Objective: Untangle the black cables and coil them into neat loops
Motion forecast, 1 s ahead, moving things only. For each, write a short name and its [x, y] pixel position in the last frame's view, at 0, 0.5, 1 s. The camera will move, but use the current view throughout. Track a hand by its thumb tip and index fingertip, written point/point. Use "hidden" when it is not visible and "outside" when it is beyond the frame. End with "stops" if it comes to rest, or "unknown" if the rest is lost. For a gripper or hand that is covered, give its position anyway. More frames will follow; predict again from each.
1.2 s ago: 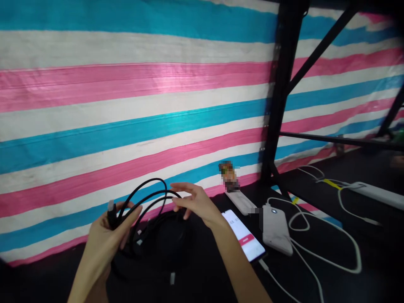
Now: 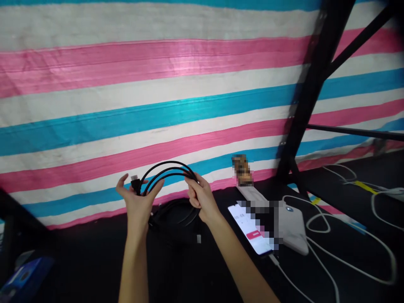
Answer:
coiled black cable: [170, 194] [173, 202] [174, 208]
left hand: [162, 182]/[132, 173] [161, 188]/[157, 189] [166, 207]/[160, 215]
right hand: [184, 178]/[184, 176] [182, 187]/[182, 182] [193, 205]/[190, 199]

